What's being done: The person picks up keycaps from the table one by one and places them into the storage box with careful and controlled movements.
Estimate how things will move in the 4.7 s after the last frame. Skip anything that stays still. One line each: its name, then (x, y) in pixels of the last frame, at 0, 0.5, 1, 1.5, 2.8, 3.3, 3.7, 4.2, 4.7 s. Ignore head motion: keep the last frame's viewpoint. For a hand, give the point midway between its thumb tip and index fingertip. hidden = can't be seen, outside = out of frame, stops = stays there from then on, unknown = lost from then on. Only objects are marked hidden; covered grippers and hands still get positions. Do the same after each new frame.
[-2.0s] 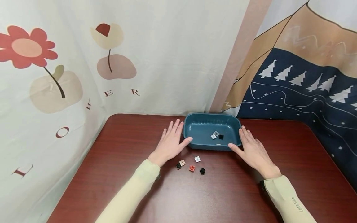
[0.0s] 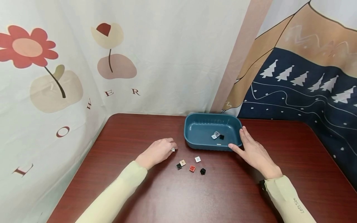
white keycap: (173, 150) (176, 145) (187, 136) (200, 130) hidden (202, 134) stops
left hand: (169, 150) (172, 146) (184, 137) (197, 130) (201, 132) (195, 133) (183, 143) (177, 158) (175, 169)

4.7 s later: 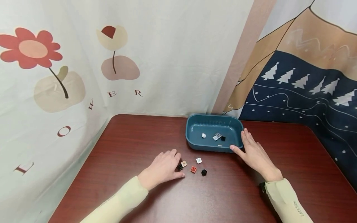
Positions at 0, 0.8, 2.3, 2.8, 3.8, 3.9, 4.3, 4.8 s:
black keycap: (180, 167) (181, 167) (183, 154) (191, 143) (200, 132) (201, 132) (201, 134) (200, 135)
left hand: (176, 169) (176, 169) (180, 156) (188, 144) (198, 133) stops

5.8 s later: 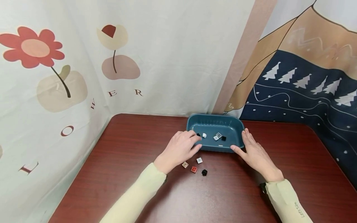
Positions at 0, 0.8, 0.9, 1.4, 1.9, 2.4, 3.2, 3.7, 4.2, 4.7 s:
beige keycap: (185, 165) (185, 165) (185, 165) hidden hidden hidden hidden hidden hidden (201, 137)
left hand: (196, 143) (186, 165) (185, 166) (183, 170) (179, 168) (179, 167) (183, 160) (189, 152) (196, 142) (197, 139)

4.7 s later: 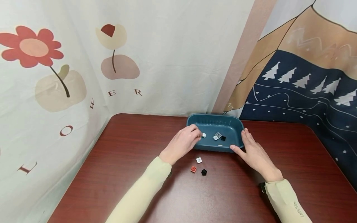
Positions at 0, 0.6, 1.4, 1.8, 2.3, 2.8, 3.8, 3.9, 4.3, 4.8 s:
left hand: (196, 139) (199, 135) (200, 133) (199, 135) (196, 145) (198, 160) (192, 172) (192, 172) (190, 174) (185, 172)

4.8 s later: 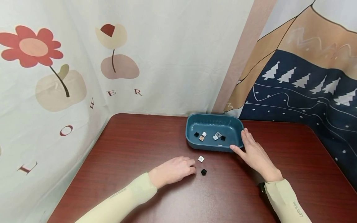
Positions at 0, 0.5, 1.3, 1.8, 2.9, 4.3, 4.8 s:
left hand: (185, 172) (189, 167) (196, 152) (199, 145) (198, 138) (210, 165) (206, 177)

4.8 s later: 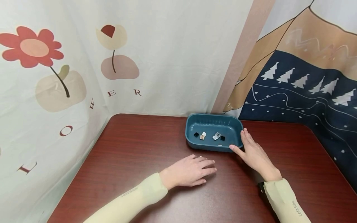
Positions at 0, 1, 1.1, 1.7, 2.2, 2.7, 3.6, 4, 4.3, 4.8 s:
black keycap: hidden (204, 172) (204, 172) (204, 172) hidden hidden (200, 134) (198, 135) hidden hidden
left hand: (206, 177) (197, 176) (196, 176) (195, 176) (197, 172) (205, 159) (198, 135) (195, 134) (195, 134) (199, 137)

